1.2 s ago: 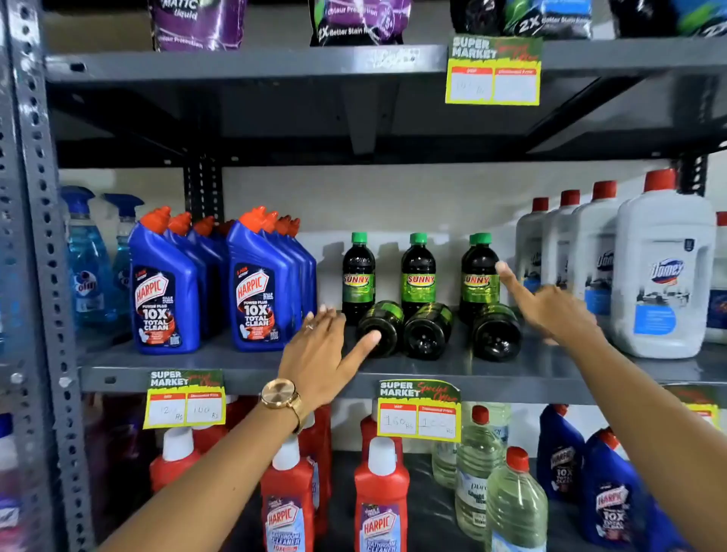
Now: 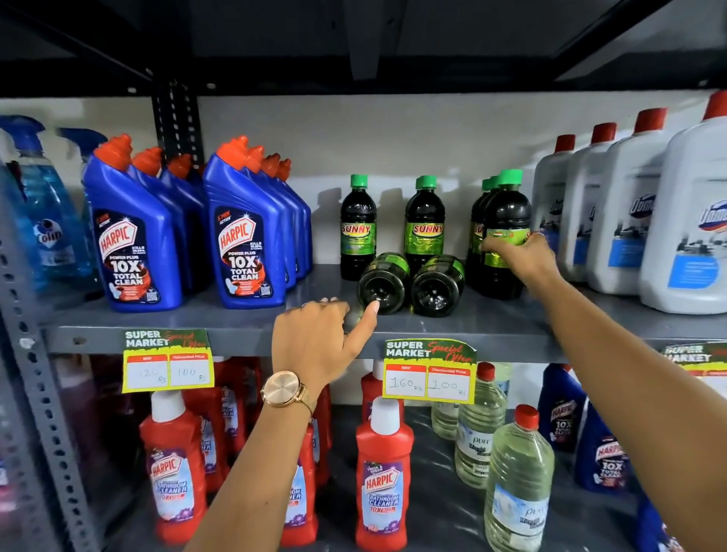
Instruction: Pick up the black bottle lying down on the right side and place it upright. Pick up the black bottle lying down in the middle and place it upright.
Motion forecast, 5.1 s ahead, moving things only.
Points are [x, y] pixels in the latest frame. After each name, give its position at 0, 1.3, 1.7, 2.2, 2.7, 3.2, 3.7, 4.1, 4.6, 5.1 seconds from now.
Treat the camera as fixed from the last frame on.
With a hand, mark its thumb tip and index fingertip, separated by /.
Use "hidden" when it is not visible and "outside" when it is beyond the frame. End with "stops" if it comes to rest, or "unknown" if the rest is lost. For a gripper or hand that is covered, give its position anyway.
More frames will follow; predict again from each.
black Sunny bottle with green cap: [437, 285] [437, 285] [437, 285] [439, 287] [437, 236] [437, 236] [438, 236] [432, 236] stops
right hand: [484, 243]/[495, 241] [481, 266]/[509, 257] [493, 240]/[552, 231] [426, 258]/[443, 286] [410, 243]/[460, 234] [409, 253]/[449, 241] [409, 248]/[448, 251] [412, 266]/[448, 251] [420, 219]/[445, 271] [367, 254]/[386, 283]

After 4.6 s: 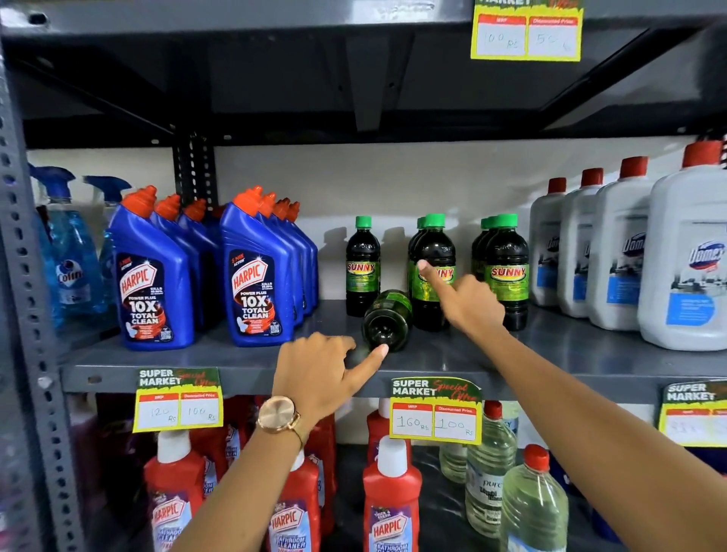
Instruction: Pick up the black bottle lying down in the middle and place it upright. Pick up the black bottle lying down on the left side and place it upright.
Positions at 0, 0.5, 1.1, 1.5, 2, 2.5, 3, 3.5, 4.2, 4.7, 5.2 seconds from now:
black Sunny bottle with green cap: [389, 320] [386, 324] [362, 276] [364, 276] [362, 274] [363, 274] stops
left hand: [385, 347]/[347, 362] [378, 347]/[347, 364] [375, 346]/[345, 365] [375, 345]/[348, 359] [374, 346]/[348, 359] [378, 347]/[350, 350] [397, 316]/[338, 281] [386, 316]/[349, 291] [388, 315]/[348, 284] [461, 315]/[419, 274] [455, 320]/[412, 298]
right hand: [422, 260]/[448, 309] [372, 293]/[390, 320] [335, 290]/[377, 281] [347, 301]/[370, 287] [342, 306]/[373, 286] [337, 304]/[375, 286] [414, 306]/[470, 278] [415, 314]/[443, 297] [416, 315]/[445, 297] [486, 315]/[525, 304] [484, 317]/[508, 301]

